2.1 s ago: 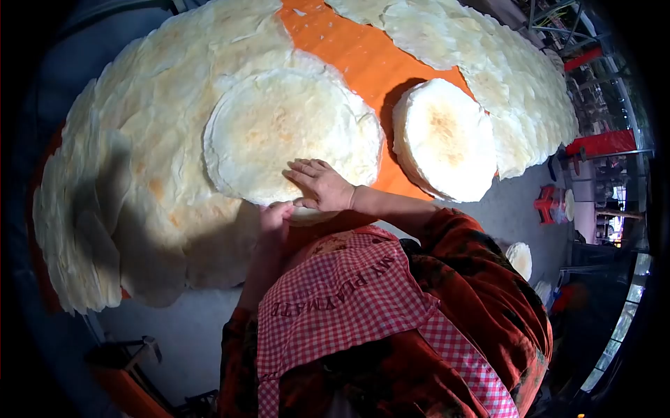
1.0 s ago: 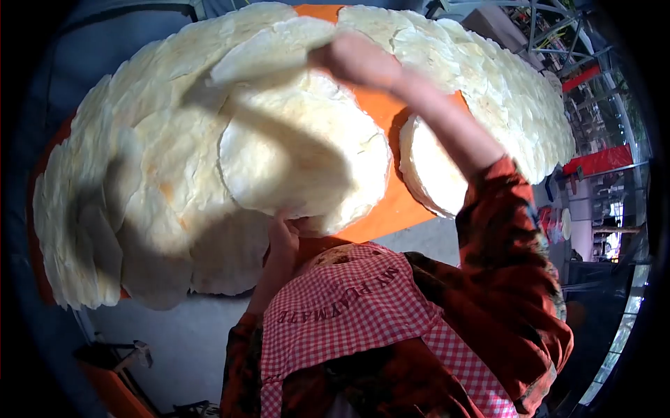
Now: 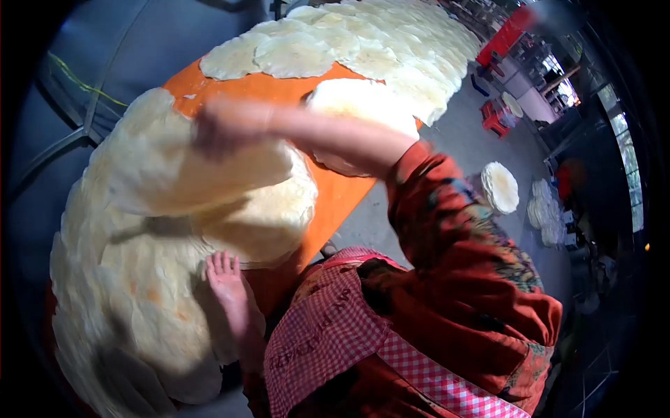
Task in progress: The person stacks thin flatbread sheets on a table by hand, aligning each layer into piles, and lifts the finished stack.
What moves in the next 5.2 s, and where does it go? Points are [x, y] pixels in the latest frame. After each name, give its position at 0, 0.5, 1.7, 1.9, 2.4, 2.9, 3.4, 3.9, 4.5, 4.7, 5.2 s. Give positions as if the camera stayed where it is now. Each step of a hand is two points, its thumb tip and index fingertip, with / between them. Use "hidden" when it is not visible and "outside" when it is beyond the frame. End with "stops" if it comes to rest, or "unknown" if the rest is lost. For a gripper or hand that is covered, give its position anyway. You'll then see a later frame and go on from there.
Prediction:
bunch of thin round flatbreads: [204, 172] [337, 98] [357, 124] stops
bunch of thin round flatbreads: [256, 214] [256, 214] [256, 214] [256, 214] [252, 198] [235, 174] [259, 196] [257, 195] [253, 195] [253, 194] [237, 190]
left hand: [205, 265]/[209, 253] [288, 134]/[295, 127] [307, 212]/[306, 210] [272, 265]/[271, 264] [290, 250]/[287, 244] [298, 250]/[295, 246] [297, 251]/[289, 248] [286, 237]/[286, 229] [297, 227]/[276, 229] [293, 228]/[280, 225] [293, 234]/[279, 232]
right hand: [204, 150]/[205, 155] [392, 75]/[387, 74] [375, 106]/[374, 91] [317, 206]/[303, 201] [304, 215]/[283, 215] [268, 175]/[258, 177] [309, 212]/[289, 211] [301, 207]/[292, 205] [297, 205]/[287, 205] [298, 209]/[286, 209] [261, 170]/[260, 167]

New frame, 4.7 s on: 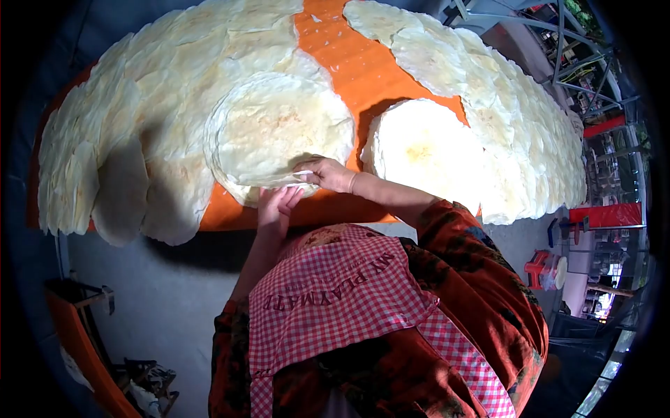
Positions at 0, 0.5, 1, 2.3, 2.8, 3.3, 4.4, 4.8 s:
bunch of thin round flatbreads: [280, 132] [269, 116] [284, 133] [277, 134] [273, 128] [244, 17] [271, 156] [275, 153]
left hand: [283, 188]/[278, 176] [278, 192]/[271, 180] [249, 197]/[246, 193] [272, 191]/[266, 179] [273, 185]/[270, 180] [257, 184]/[260, 178] [220, 179]/[234, 168] [240, 185]/[246, 184]
right hand: [303, 177]/[295, 169] [300, 117]/[303, 114] [301, 172]/[294, 160] [290, 192]/[280, 163] [290, 119]/[297, 119] [294, 29]/[290, 26] [299, 206]/[285, 195] [330, 145]/[353, 138]

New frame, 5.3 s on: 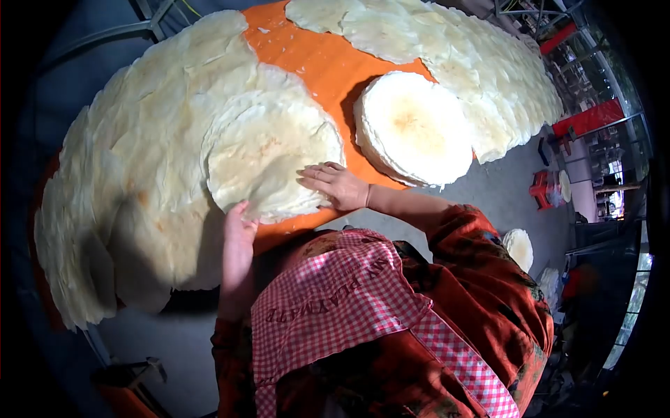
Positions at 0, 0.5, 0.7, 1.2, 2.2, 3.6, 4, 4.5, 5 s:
bunch of thin round flatbreads: [274, 162] [251, 128] [276, 164] [370, 105] [411, 128] [416, 123] [417, 123] [411, 121] [411, 121]
left hand: [245, 199]/[244, 198] [209, 197]/[214, 184] [233, 203]/[233, 198] [292, 121]/[281, 110] [372, 148]/[357, 130] [360, 101]/[358, 100] [360, 98]/[359, 98] [284, 212]/[284, 216] [252, 228]/[251, 223]
right hand: [322, 205]/[301, 181] [309, 78]/[303, 77] [327, 128]/[317, 135] [437, 94]/[440, 86] [463, 139]/[463, 140] [382, 112]/[389, 90] [370, 113]/[377, 88] [365, 113]/[371, 88] [281, 220]/[267, 194]

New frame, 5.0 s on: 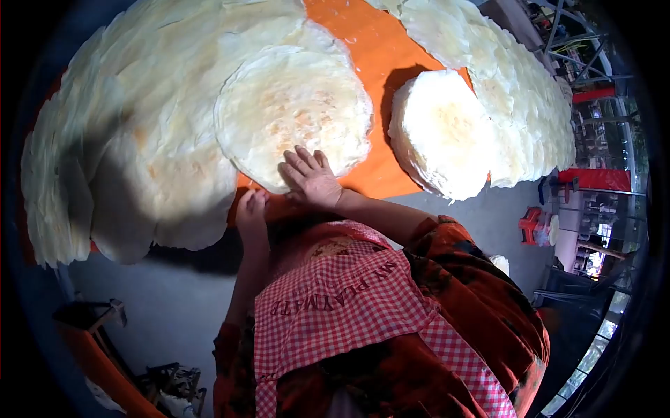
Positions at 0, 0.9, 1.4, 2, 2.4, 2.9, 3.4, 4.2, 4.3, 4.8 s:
bunch of thin round flatbreads: [295, 118] [294, 109] [289, 52] [291, 111] [302, 62] [290, 108] [264, 96] [279, 125] [275, 124] [378, 78]
left hand: [260, 197]/[258, 190] [269, 175]/[270, 164] [264, 184]/[262, 183] [262, 177]/[262, 175] [270, 175]/[267, 165] [261, 180]/[258, 177] [248, 166]/[249, 157] [240, 163]/[246, 156] [240, 165]/[243, 158] [308, 110]/[298, 78]
right hand: [293, 195]/[286, 163] [278, 178]/[281, 152] [313, 48]/[314, 47] [280, 188]/[276, 163] [319, 42]/[322, 44] [291, 172]/[287, 158] [285, 110]/[291, 110] [342, 116]/[349, 123] [338, 122]/[346, 124] [474, 99]/[471, 89]

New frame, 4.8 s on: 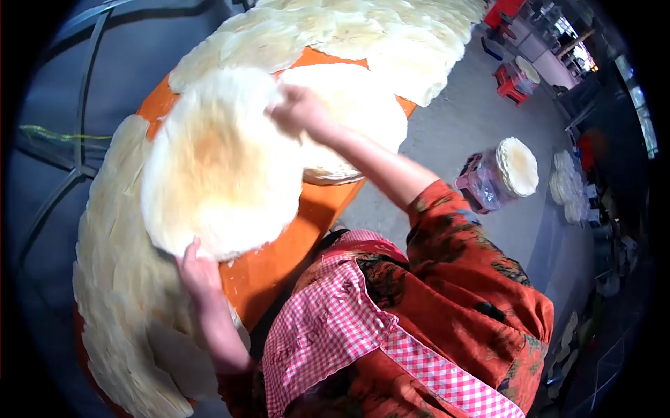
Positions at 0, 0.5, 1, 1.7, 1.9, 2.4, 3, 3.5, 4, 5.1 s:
bunch of thin round flatbreads: [222, 164] [337, 111] [341, 102] [327, 111] stops
bunch of thin round flatbreads: hidden hidden hidden hidden hidden [199, 317] [173, 378] [181, 343] [151, 341] [103, 322]
left hand: [196, 240]/[180, 224] [304, 149]/[301, 146] [273, 108]/[280, 109] [305, 126]/[284, 105] [365, 170]/[362, 142] [260, 241]/[257, 241] [209, 387]/[209, 384] [242, 357]/[236, 349] [199, 365]/[195, 356] [173, 328]/[173, 323]
right hand: [267, 110]/[266, 101] [393, 104]/[393, 104] [401, 112]/[396, 115] [403, 105]/[413, 94] [360, 121]/[362, 96] [229, 151]/[225, 145] [211, 378]/[194, 378] [223, 320]/[212, 324] [203, 338]/[200, 331] [118, 294]/[116, 299]

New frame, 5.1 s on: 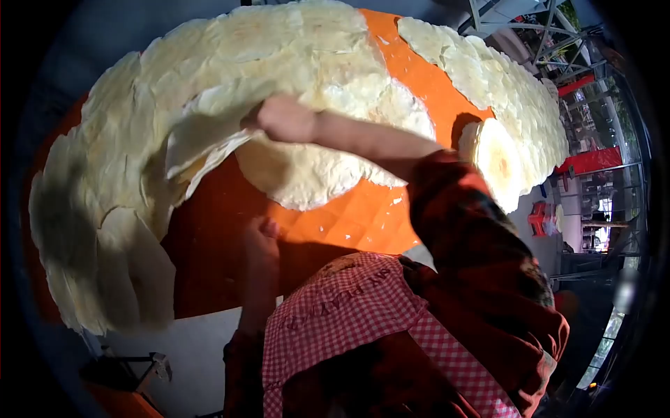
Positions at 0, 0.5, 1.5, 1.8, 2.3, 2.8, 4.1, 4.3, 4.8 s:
bunch of thin round flatbreads: [215, 136] [329, 126] [426, 115] [421, 117] [354, 195] [331, 198] [355, 198] [356, 204] [342, 204]
left hand: [261, 218]/[261, 212] [293, 196]/[300, 183] [389, 159]/[389, 159] [387, 153]/[380, 148] [256, 233]/[275, 213] [272, 247]/[269, 235] [347, 245]/[330, 227] [347, 246]/[331, 228] [336, 241]/[326, 230]
right hand: [266, 127]/[247, 127] [350, 172]/[336, 161] [418, 182]/[417, 151] [410, 173]/[411, 150] [357, 194]/[352, 165] [357, 242]/[338, 223] [354, 244]/[338, 218] [357, 246]/[339, 218] [342, 247]/[335, 229]

